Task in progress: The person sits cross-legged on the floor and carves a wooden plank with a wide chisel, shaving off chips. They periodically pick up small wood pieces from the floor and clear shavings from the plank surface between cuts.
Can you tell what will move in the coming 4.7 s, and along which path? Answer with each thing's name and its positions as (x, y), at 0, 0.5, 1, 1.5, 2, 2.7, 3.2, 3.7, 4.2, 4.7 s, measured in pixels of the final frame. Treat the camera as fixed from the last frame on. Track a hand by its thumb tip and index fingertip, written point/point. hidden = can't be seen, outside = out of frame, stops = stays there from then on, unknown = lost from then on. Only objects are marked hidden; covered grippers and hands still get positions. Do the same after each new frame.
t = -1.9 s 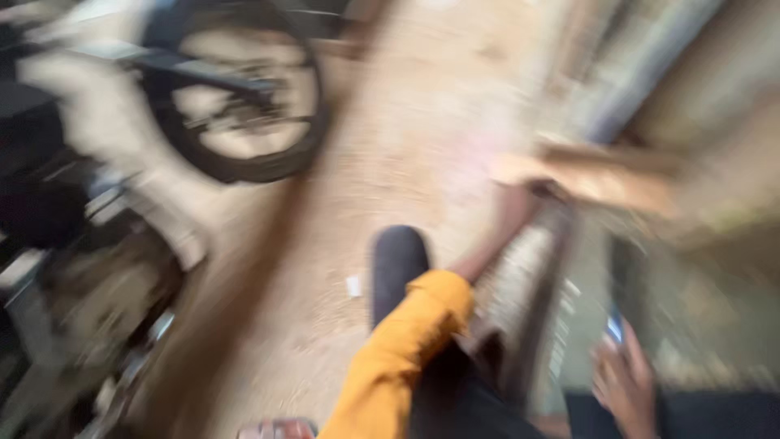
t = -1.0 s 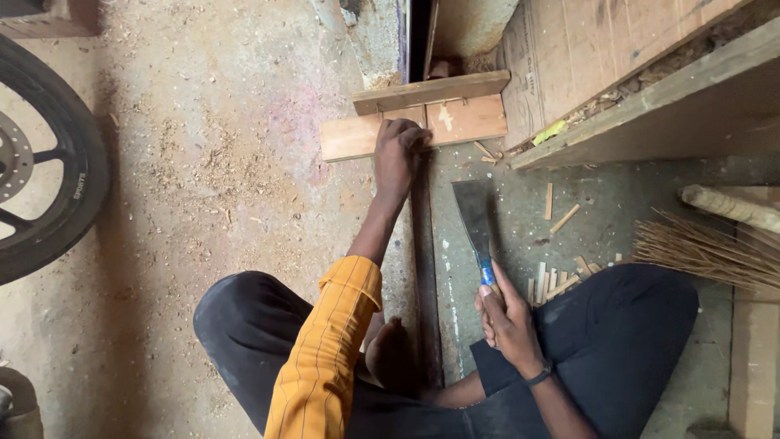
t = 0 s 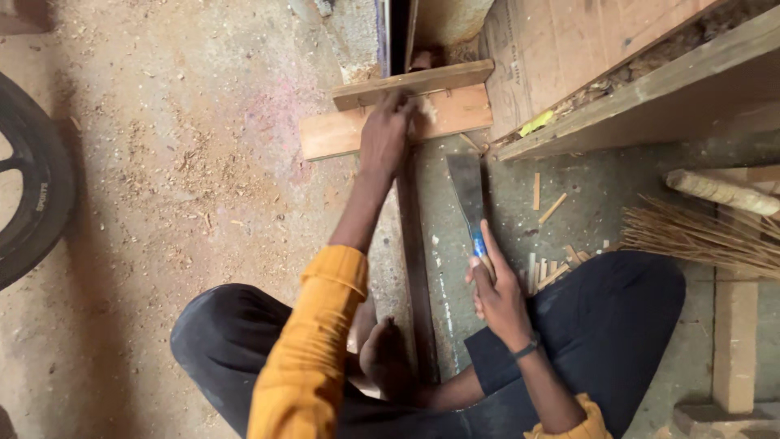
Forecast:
wide chisel with blue-banded handle: (475, 226) (467, 227) (468, 229) (466, 226) (427, 202) (414, 171) (426, 182) (415, 184) (415, 170) (463, 229)
left hand: (403, 120)/(408, 108) (398, 121)/(399, 114) (406, 117)/(399, 111) (409, 114)/(399, 109) (383, 162)/(404, 185) (415, 184)/(429, 200) (426, 184)/(434, 201) (416, 180)/(433, 204) (415, 168)/(433, 192) (389, 140)/(394, 155)
right hand: (473, 264)/(484, 222) (469, 272)/(477, 230) (470, 269)/(478, 227) (468, 262)/(475, 223) (431, 240)/(441, 198) (430, 228)/(425, 172) (427, 233)/(441, 186) (427, 231)/(431, 184) (428, 221)/(431, 171) (460, 272)/(456, 246)

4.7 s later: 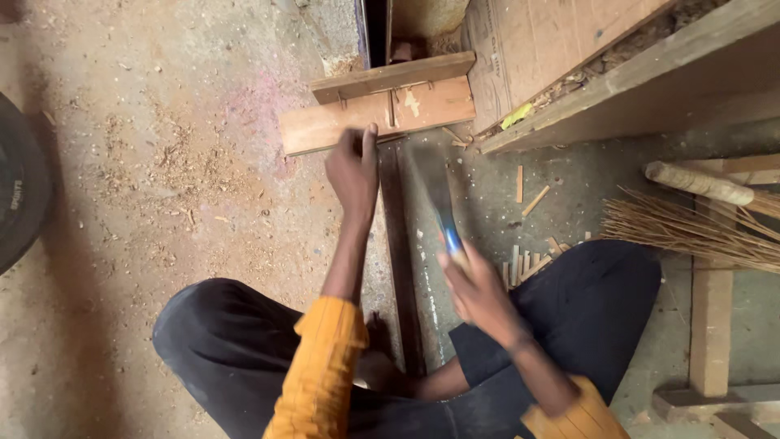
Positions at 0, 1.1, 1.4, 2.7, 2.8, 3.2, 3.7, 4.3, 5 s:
wide chisel with blue-banded handle: (446, 219) (572, 324) (575, 321) (572, 324) (572, 323) (490, 261) (404, 185) (389, 150) (400, 179)
small tan wood strip: hidden hidden (492, 247) (388, 111) stops
left hand: (371, 131)/(377, 146) (514, 254)/(501, 248) (502, 253)/(494, 248) (381, 134)/(383, 130) (381, 130)/(384, 128) (381, 150)/(383, 145) (405, 185)/(421, 198) (388, 146)/(397, 164) (401, 176)/(413, 195)
right hand: (442, 262)/(439, 236) (567, 366)/(559, 329) (570, 363)/(561, 327) (565, 364)/(558, 330) (564, 364)/(558, 330) (488, 309)/(507, 263) (422, 227)/(417, 185) (398, 202)/(399, 151) (415, 230)/(413, 177)

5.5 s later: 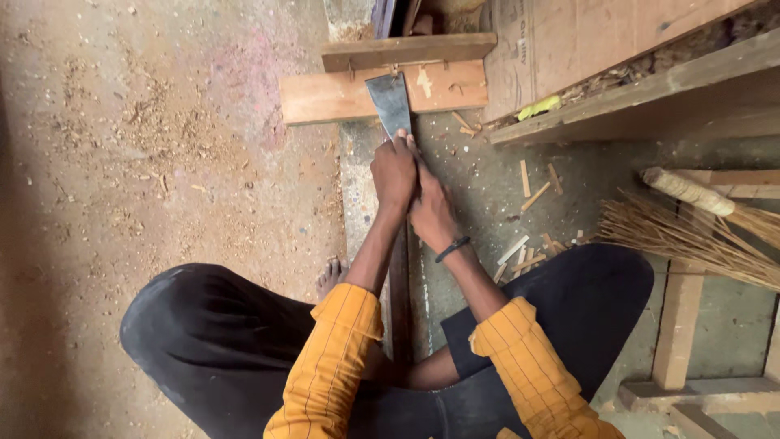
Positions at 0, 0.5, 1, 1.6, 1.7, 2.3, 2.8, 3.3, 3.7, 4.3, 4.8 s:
wide chisel with blue-banded handle: (400, 134) (432, 156) (455, 205) (396, 165) (399, 165) (393, 125) (483, 252) (578, 333) (591, 331) (590, 322) (583, 318)
small tan wood strip: (396, 71) (396, 71) (393, 79) (395, 84) (395, 84) (398, 83) (401, 83) (549, 163) stops
small whitish wood strip: (513, 249) (513, 249) (513, 249) (513, 249) (513, 249) (513, 249) (513, 249) (513, 249) (495, 223) (466, 183) (406, 85)
left hand: (398, 131)/(402, 149) (389, 123)/(399, 143) (391, 87)/(387, 84) (396, 157)/(414, 172) (399, 156)/(415, 173) (399, 123)/(407, 140) (390, 91)/(381, 81) (492, 174)/(493, 175) (503, 234)/(497, 223) (458, 183)/(456, 181) (395, 113)/(395, 96)
right hand: (409, 188)/(412, 137) (427, 190)/(423, 173) (448, 240)/(449, 215) (406, 216)/(415, 167) (407, 216)/(416, 166) (395, 181)/(412, 135) (483, 297)/(494, 250) (570, 374)/(590, 333) (587, 365)/(602, 326) (584, 358)/(598, 319) (579, 354)/(594, 317)

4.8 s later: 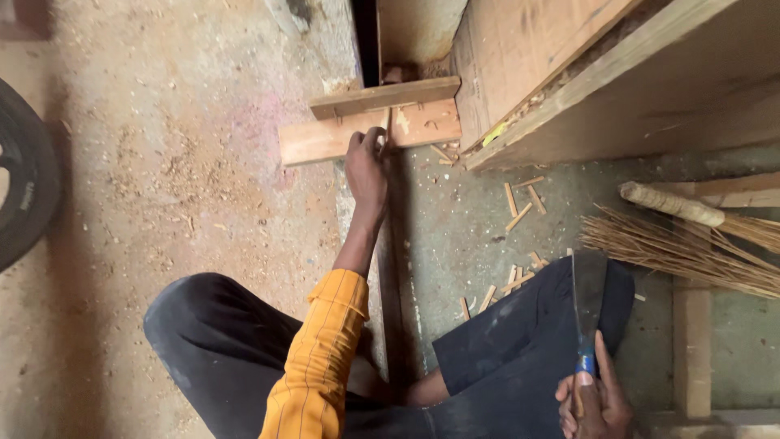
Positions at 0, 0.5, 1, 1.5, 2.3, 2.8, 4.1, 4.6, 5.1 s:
wide chisel with blue-banded handle: (586, 339) (553, 322) (560, 322) (416, 225) (395, 185) (415, 170) (399, 158) (398, 189) (397, 154)
left hand: (383, 149)/(381, 134) (389, 142)/(385, 144) (395, 138)/(379, 148) (381, 195)/(413, 210) (395, 184)/(415, 204) (410, 176)/(425, 200) (400, 163)/(413, 189) (398, 182)/(418, 206) (388, 153)/(406, 176)
right hand: (583, 377)/(598, 338) (557, 362)/(572, 323) (559, 364)/(573, 321) (427, 270)/(433, 230) (406, 231)/(404, 188) (412, 228)/(421, 182) (399, 216)/(405, 175) (407, 237)/(408, 190) (403, 212)/(413, 175)

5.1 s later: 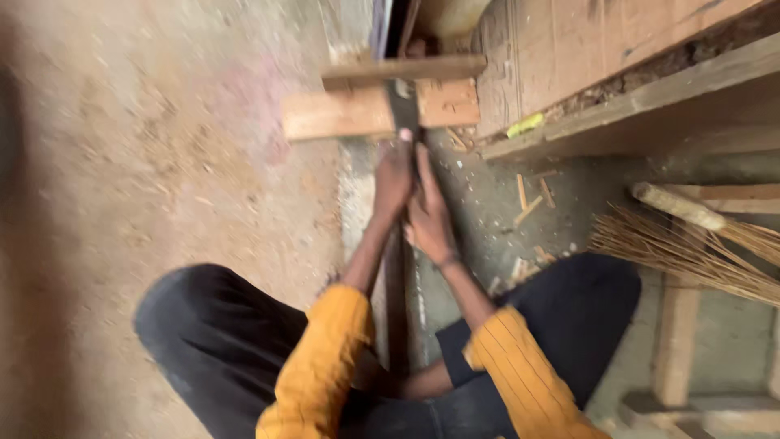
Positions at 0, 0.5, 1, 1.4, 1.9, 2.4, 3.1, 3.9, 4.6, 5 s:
wide chisel with blue-banded handle: (407, 134) (447, 232) (406, 189) (402, 181) (397, 145) (402, 181) (409, 148) (555, 339) (585, 346) (589, 345)
small whitish wood strip: (398, 99) (396, 96) (396, 105) (396, 105) (396, 105) (396, 105) (404, 124) (415, 149) (562, 183) (562, 183)
left hand: (398, 132)/(413, 157) (394, 108)/(391, 104) (392, 172)/(412, 191) (402, 182)/(417, 197) (400, 145)/(411, 159) (404, 174)/(419, 198) (400, 134)/(410, 157) (412, 153)/(415, 136) (499, 231)/(489, 225) (515, 260)/(509, 249)
right hand: (411, 196)/(422, 157) (442, 266)/(451, 232) (412, 232)/(423, 184) (414, 235)/(416, 182) (407, 201)/(414, 149) (410, 230)/(418, 182) (411, 198)/(428, 157) (546, 382)/(550, 348) (576, 381)/(568, 345) (579, 379)/(571, 343)

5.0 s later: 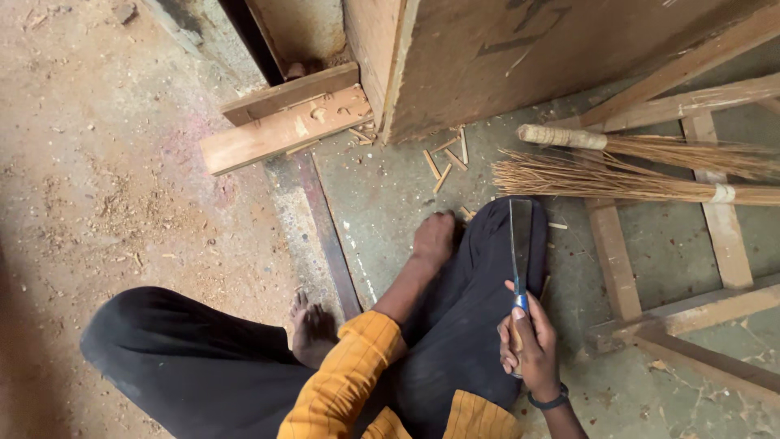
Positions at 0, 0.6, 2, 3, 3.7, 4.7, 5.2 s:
wide chisel with blue-banded handle: (520, 278) (524, 279) (326, 190) (321, 190) (315, 160) (322, 192) (314, 167)
small tan wood strip: hidden (305, 144) (301, 122) stops
left hand: (458, 230)/(451, 222) (315, 149)/(311, 149) (326, 188)/(349, 198) (323, 185)/(344, 201) (319, 157)/(335, 178) (326, 186)/(342, 194) (317, 160)/(335, 176)
right hand: (518, 310)/(508, 282) (522, 308)/(512, 284) (344, 230)/(334, 188) (345, 234)/(332, 187) (332, 208)/(326, 162) (341, 231)/(335, 189) (328, 205)/(323, 164)

